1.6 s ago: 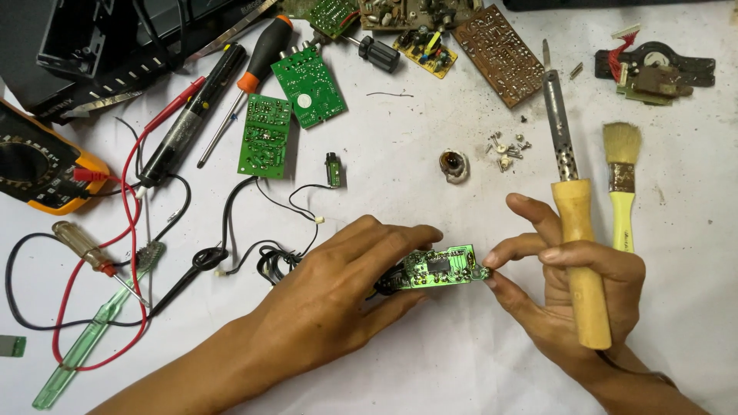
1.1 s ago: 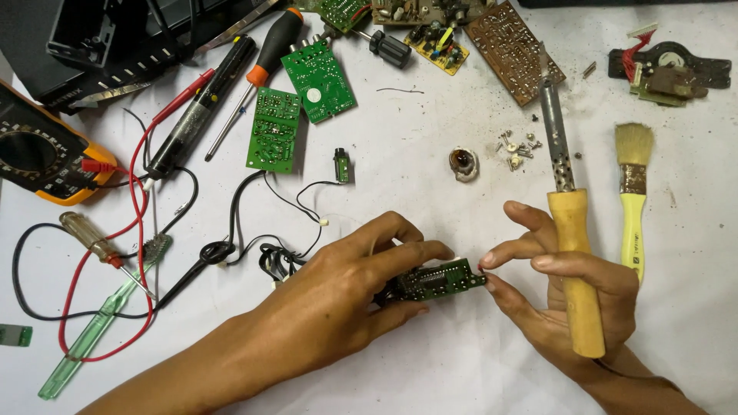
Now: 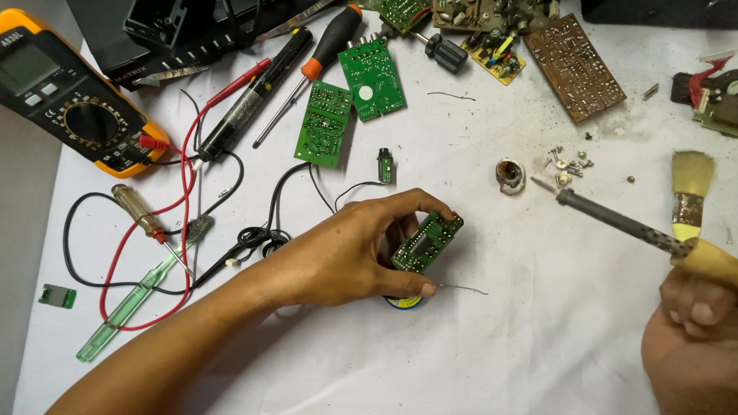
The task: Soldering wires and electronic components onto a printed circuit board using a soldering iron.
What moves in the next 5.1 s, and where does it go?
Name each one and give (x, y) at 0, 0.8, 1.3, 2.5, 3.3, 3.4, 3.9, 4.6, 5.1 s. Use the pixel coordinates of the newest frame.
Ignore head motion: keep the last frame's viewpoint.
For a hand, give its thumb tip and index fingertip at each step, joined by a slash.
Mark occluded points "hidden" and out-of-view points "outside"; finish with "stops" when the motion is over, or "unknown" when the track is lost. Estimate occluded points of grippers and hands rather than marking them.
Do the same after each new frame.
soldering iron with wooden handle: (685, 251) (638, 269) (631, 272) (627, 279) (633, 286) (638, 283) (629, 283) (628, 283) (645, 279)
small green circuit board with black wires: (427, 243) (430, 258) (430, 256) (430, 254) (431, 253) (430, 252) (431, 257) stops
left hand: (433, 296)/(453, 227) (427, 309)/(461, 244) stops
right hand: (719, 296)/(712, 324) (670, 283)/(699, 268) (712, 284)/(696, 273) (721, 295)/(693, 287) (676, 294)/(697, 299) (732, 300)/(698, 304) (727, 302)/(702, 295) (730, 306)/(699, 293) (667, 291)/(695, 292)

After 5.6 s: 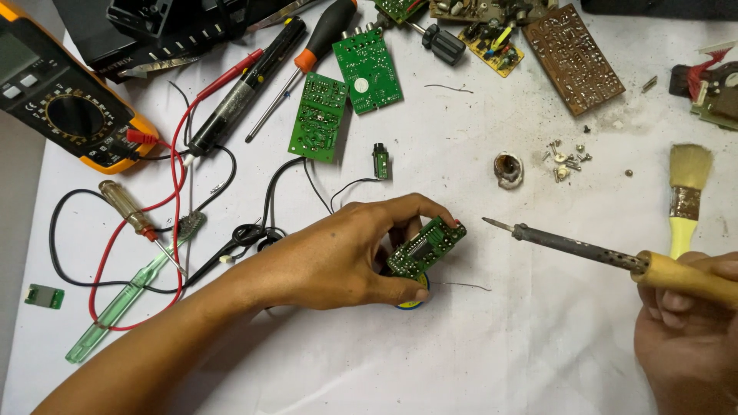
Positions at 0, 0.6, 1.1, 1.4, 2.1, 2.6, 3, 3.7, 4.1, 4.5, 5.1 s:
soldering iron with wooden handle: (646, 267) (680, 246) (679, 230) (672, 230) (645, 227) (625, 272) (619, 267) (592, 266) (576, 263) (618, 256) (610, 248)
small green circuit board with black wires: (427, 247) (425, 215) (435, 216) (423, 217) (440, 229) (445, 233) (445, 233) (441, 234) (440, 235) (449, 232) (457, 233)
left hand: (425, 297)/(450, 231) (406, 250)/(425, 205) (411, 249)/(426, 195) (394, 223)/(415, 186) (420, 241)/(422, 189) (425, 242)/(429, 201) (425, 241)/(429, 204) (420, 247)/(425, 194) (420, 249)/(425, 192) (409, 251)/(426, 188) (421, 253)/(419, 194)
right hand: (733, 277)/(718, 284) outside/(721, 273) outside outside/(737, 249) (737, 231)/(695, 232) (707, 280)/(681, 279) (699, 280)/(676, 274) (678, 294)/(654, 273) (644, 292)/(632, 269) (694, 261)/(682, 254) unknown

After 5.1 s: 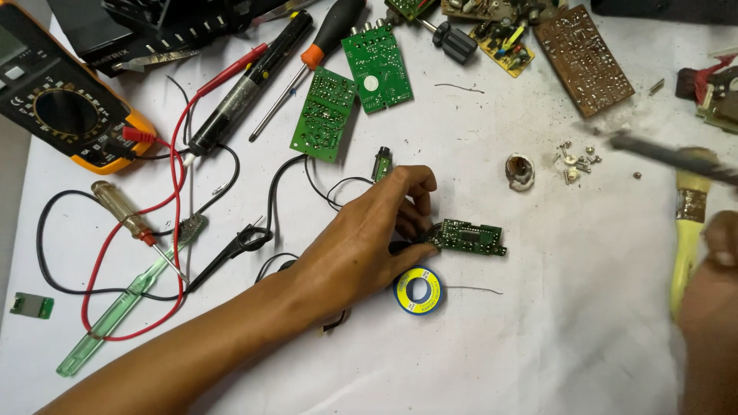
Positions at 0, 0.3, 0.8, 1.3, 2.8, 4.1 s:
soldering iron with wooden handle: (616, 251) (613, 246) (594, 250) (585, 246) (617, 238) (718, 189)
small green circuit board with black wires: (468, 237) (468, 241) (468, 245) (470, 244) (469, 234) (440, 188)
left hand: (430, 258)/(430, 198) (435, 257)/(430, 201) (436, 258)/(433, 202) (435, 257)/(432, 201) (434, 253)/(432, 203) (103, 334)/(80, 322)

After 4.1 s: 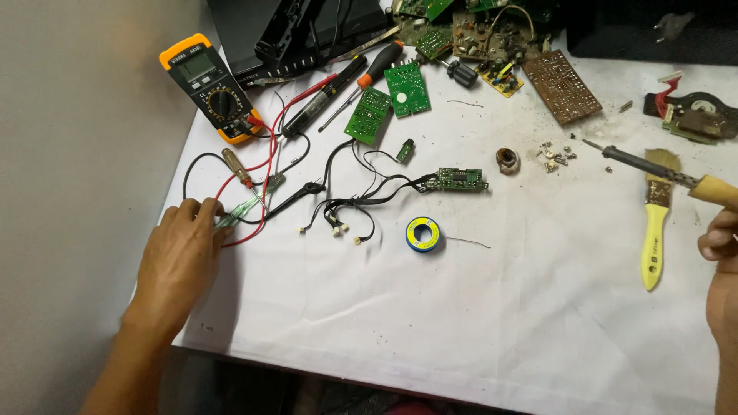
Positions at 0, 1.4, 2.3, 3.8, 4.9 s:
soldering iron with wooden handle: (696, 186) (713, 237) (704, 256) (731, 265) (700, 258)
translucent green toothbrush: (240, 210) (526, 188) (546, 187) (530, 179) (550, 181)
left hand: (223, 230)/(213, 219) (482, 236)/(505, 182) (471, 227)/(525, 177) (491, 218)/(509, 175) (503, 218)/(531, 172)
right hand: outside/(737, 195) outside outside outside outside

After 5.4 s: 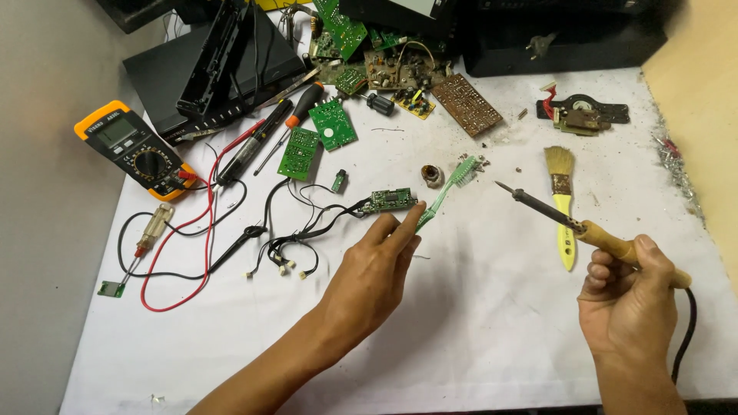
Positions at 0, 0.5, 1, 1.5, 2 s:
soldering iron with wooden handle: (593, 234) (574, 229) (574, 243) (581, 247) (577, 252)
translucent green toothbrush: (436, 204) (442, 214) (398, 187) (416, 201) (415, 202)
left hand: (414, 243)/(419, 204) (415, 240)/(440, 222) (377, 211)/(397, 197) (389, 226)/(408, 211) (386, 230)/(405, 211)
right hand: (640, 238)/(619, 247) (626, 245)/(614, 260) (623, 257)/(607, 264) (630, 254)/(618, 254) (613, 267)/(612, 258)

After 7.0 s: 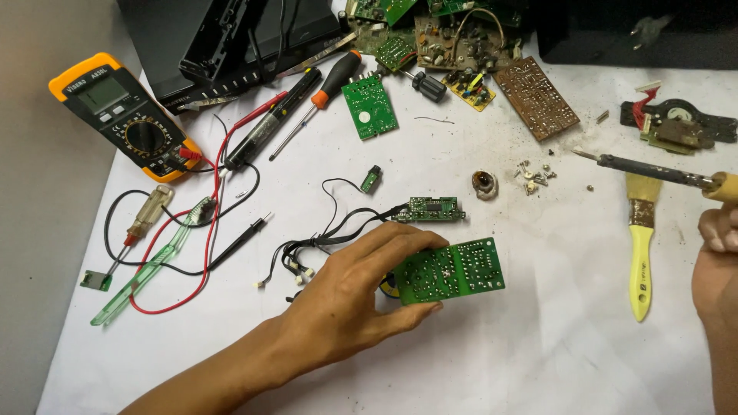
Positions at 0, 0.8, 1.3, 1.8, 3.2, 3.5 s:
soldering iron with wooden handle: (709, 184) (709, 187) (707, 187) (702, 185) (693, 186) (693, 186)
right hand: (725, 221)/outside outside/(737, 223) (722, 224)/(735, 231) outside/(733, 225) (726, 215)/(724, 231) (720, 219)/(724, 232)

